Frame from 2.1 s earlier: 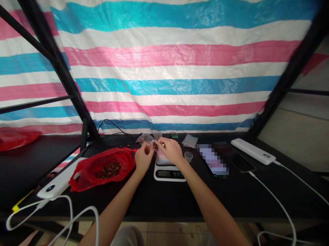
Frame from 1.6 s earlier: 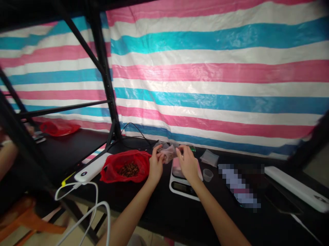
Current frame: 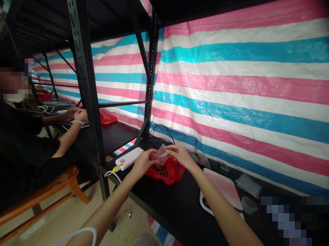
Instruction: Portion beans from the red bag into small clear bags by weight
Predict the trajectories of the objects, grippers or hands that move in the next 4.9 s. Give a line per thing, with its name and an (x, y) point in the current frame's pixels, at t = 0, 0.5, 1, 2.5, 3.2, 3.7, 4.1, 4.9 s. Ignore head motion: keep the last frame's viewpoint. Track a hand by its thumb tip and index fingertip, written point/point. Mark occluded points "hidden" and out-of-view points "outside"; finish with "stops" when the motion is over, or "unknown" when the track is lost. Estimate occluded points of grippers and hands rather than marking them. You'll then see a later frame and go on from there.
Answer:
small clear zip bag: (161, 155) (160, 158) (160, 158) (165, 161) (170, 156) (172, 155) (174, 156) (171, 157)
left hand: (158, 163)/(159, 154) (158, 163)/(159, 156) (158, 159)/(158, 155) (157, 162)/(159, 163) (155, 197)/(155, 186) (163, 171)/(163, 168) (157, 181)/(156, 173) (155, 162)/(156, 163)
right hand: (166, 152)/(163, 150) (168, 150)/(166, 144) (164, 162)/(164, 158) (168, 164)/(167, 162) (173, 161)/(173, 161) stops

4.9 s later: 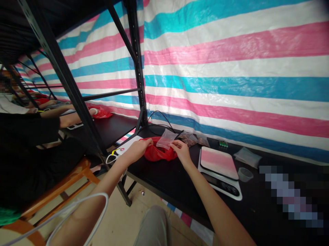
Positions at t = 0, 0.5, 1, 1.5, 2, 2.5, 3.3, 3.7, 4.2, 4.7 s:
small clear zip bag: (167, 139) (166, 138) (166, 138) (194, 136) (221, 139) (218, 141) (224, 153) (224, 147) (220, 146) (221, 149)
red plastic bag of beans: (160, 150) (159, 151) (157, 153) (152, 151) stops
left hand: (151, 145)/(152, 146) (149, 149)/(150, 150) (154, 164)/(149, 164) (194, 148)/(196, 147) (218, 143)/(220, 144) (221, 149)/(219, 148) (223, 155)/(222, 163) (221, 150)/(220, 154) (221, 157)/(219, 154) (220, 150)/(220, 157)
right hand: (171, 144)/(170, 144) (171, 144)/(170, 144) (171, 143)/(170, 143) (202, 139)/(202, 135) (237, 139)/(234, 139) (235, 140)/(230, 140) (235, 140)/(232, 139) (240, 140)/(235, 135) (233, 141)/(228, 145) (230, 142)/(227, 142)

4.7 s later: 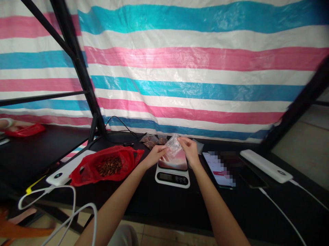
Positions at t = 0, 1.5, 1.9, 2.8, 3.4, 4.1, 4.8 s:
small clear zip bag: (173, 146) (166, 134) (166, 135) (167, 134) (168, 136) stops
left hand: (171, 149)/(173, 154) (161, 141)/(161, 142) (161, 142)/(162, 142) (159, 142)/(160, 143) (164, 144)/(164, 145) (165, 144)/(165, 145) (164, 146)/(165, 148)
right hand: (178, 139)/(177, 140) (172, 143)/(171, 144) (173, 143)/(172, 143) (172, 143)/(172, 145) (171, 145)/(170, 146) (170, 145)/(170, 146) (168, 147)/(167, 148)

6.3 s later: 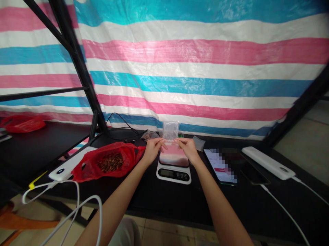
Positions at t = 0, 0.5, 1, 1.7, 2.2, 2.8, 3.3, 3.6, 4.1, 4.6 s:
small clear zip bag: (170, 133) (171, 133) (195, 138) (195, 143) hidden hidden (199, 142) stops
small clear zip bag: hidden hidden hidden (158, 136) (178, 129) (180, 134) (174, 136) (172, 134) (177, 137) (177, 139)
left hand: (165, 139)/(167, 143) (164, 140)/(165, 144) (153, 137)/(157, 135) (161, 139)/(166, 136) (169, 130)/(171, 129) (163, 129)/(164, 126) (178, 138)/(176, 140) (176, 137)/(177, 139) (176, 136)/(176, 140) (175, 137)/(176, 143)
right hand: (175, 139)/(173, 142) (174, 142)/(174, 143) (198, 142)/(201, 141) (200, 139)/(200, 137) (183, 136)/(181, 130) (186, 134)/(184, 133) (183, 134)/(171, 136) (176, 139)/(174, 132) (177, 139)/(173, 138) (175, 141)/(174, 138)

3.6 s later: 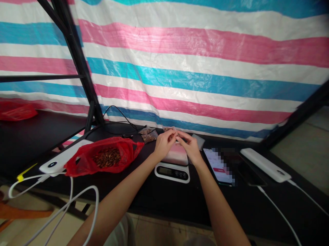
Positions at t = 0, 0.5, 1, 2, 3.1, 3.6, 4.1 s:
small clear zip bag: (174, 132) (178, 135) (178, 137) (182, 137) (121, 139) (103, 145) (102, 147)
red plastic bag of beans: (104, 156) (104, 156) (104, 156) (104, 156) (104, 156) (104, 157) (111, 158)
left hand: (177, 135)/(178, 137) (177, 134)/(177, 138) (176, 135)/(176, 141) (179, 140)/(179, 142) (118, 140)/(120, 146) (86, 153)/(102, 143) (99, 147)/(102, 142)
right hand: (177, 138)/(175, 130) (178, 137)/(174, 135) (176, 139)/(175, 136) (186, 134)/(181, 133) (126, 139)/(128, 134) (112, 140)/(111, 137) (109, 140)/(104, 138)

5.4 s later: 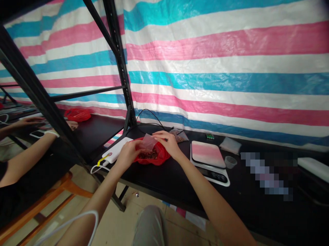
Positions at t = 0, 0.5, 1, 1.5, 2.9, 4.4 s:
small clear zip bag: (148, 143) (147, 140) (149, 138) (149, 138) (213, 127) (205, 142)
left hand: (145, 149)/(146, 146) (145, 148)/(145, 144) (145, 144)/(145, 141) (142, 145)/(142, 145) (209, 134)/(206, 137) (210, 144)/(207, 149)
right hand: (155, 138)/(151, 137) (157, 138)/(155, 136) (153, 144)/(152, 144) (153, 141)/(153, 142) (219, 136)/(217, 138) (209, 143)/(208, 145)

